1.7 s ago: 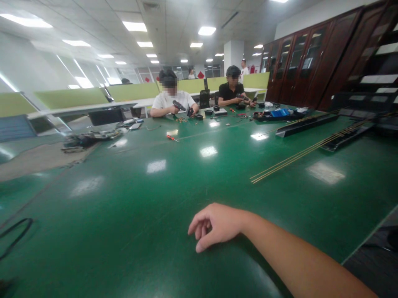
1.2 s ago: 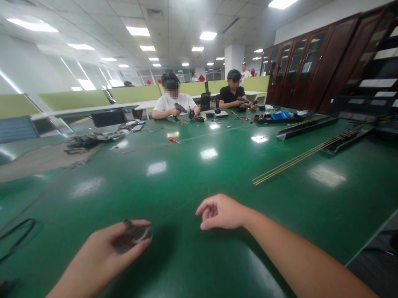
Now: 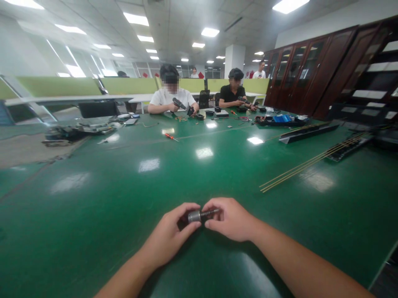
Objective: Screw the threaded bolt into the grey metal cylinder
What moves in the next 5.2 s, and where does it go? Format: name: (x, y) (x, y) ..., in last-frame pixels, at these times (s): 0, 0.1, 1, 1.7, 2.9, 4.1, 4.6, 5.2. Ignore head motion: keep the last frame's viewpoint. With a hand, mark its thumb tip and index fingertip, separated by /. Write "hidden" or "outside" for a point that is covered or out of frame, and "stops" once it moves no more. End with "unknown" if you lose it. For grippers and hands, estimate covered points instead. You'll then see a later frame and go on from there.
right hand: (207, 226)/(203, 217) (207, 224)/(203, 217) (207, 218)/(202, 216) (208, 218)/(203, 216) (207, 221)/(204, 217) (208, 217)/(206, 217) stops

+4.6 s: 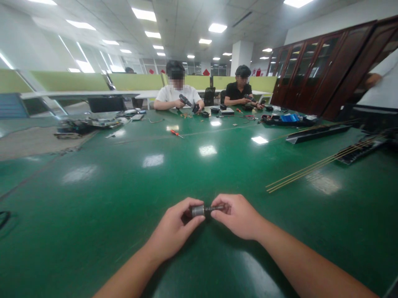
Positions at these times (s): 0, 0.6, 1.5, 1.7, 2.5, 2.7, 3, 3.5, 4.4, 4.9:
grey metal cylinder: (198, 211) (198, 210) (197, 210) (196, 210) (196, 209) (195, 208) (195, 208) (192, 207) stops
left hand: (202, 216)/(204, 207) (202, 216)/(204, 207) (202, 215)/(203, 206) (201, 215)/(202, 206) (201, 214)/(201, 205) (200, 213)/(201, 204) (200, 213)/(201, 204) (198, 212)/(198, 202) stops
right hand: (213, 214)/(211, 213) (214, 213)/(212, 213) (215, 213)/(213, 212) (215, 212)/(213, 211) (216, 211)/(214, 210) (216, 210)/(214, 209) stops

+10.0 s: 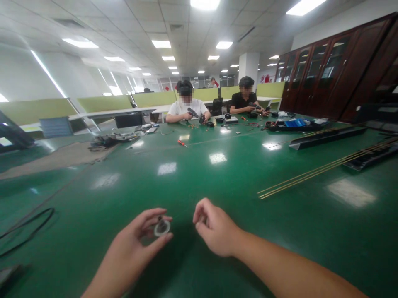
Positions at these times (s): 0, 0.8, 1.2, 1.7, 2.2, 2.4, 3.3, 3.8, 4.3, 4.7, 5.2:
grey metal cylinder: (162, 228) (190, 214) stops
dark threaded bolt: (160, 219) (204, 210) (203, 209) (206, 212) stops
left hand: (178, 228)/(174, 211) (196, 218)/(195, 207) (195, 215)/(195, 211) stops
right hand: (200, 226)/(197, 219) (208, 219)/(201, 201) (205, 219)/(200, 208) (204, 219)/(200, 216) (203, 220)/(200, 218) (203, 219)/(200, 217) stops

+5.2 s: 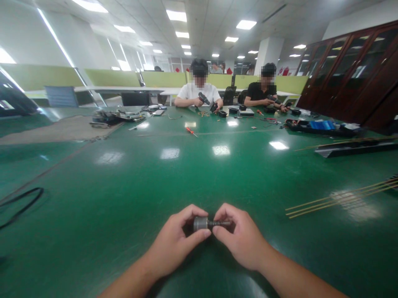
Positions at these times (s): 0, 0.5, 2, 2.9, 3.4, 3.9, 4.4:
grey metal cylinder: (200, 223) (200, 223) (197, 220) (195, 218) (193, 217) (191, 215) (190, 215)
dark threaded bolt: (220, 223) (219, 222) (215, 219) (213, 218) (212, 216) stops
left hand: (209, 230)/(208, 222) (208, 229)/(207, 220) (206, 225)/(204, 216) (204, 222)/(202, 215) (202, 220)/(200, 212) (201, 217)/(198, 211) (200, 215)/(198, 211)
right hand: (216, 230)/(216, 228) (216, 228)/(217, 227) (216, 222)/(218, 226) (216, 220)/(218, 226) (217, 218)/(219, 224) stops

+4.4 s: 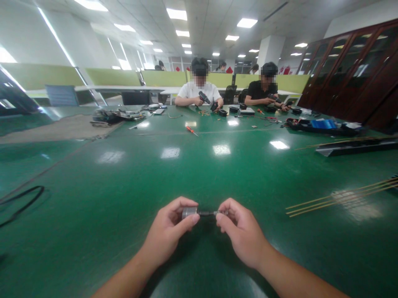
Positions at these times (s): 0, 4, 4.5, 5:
right hand: (217, 215)/(219, 220) outside/(187, 281) outside/(187, 284) (205, 268)/(199, 230)

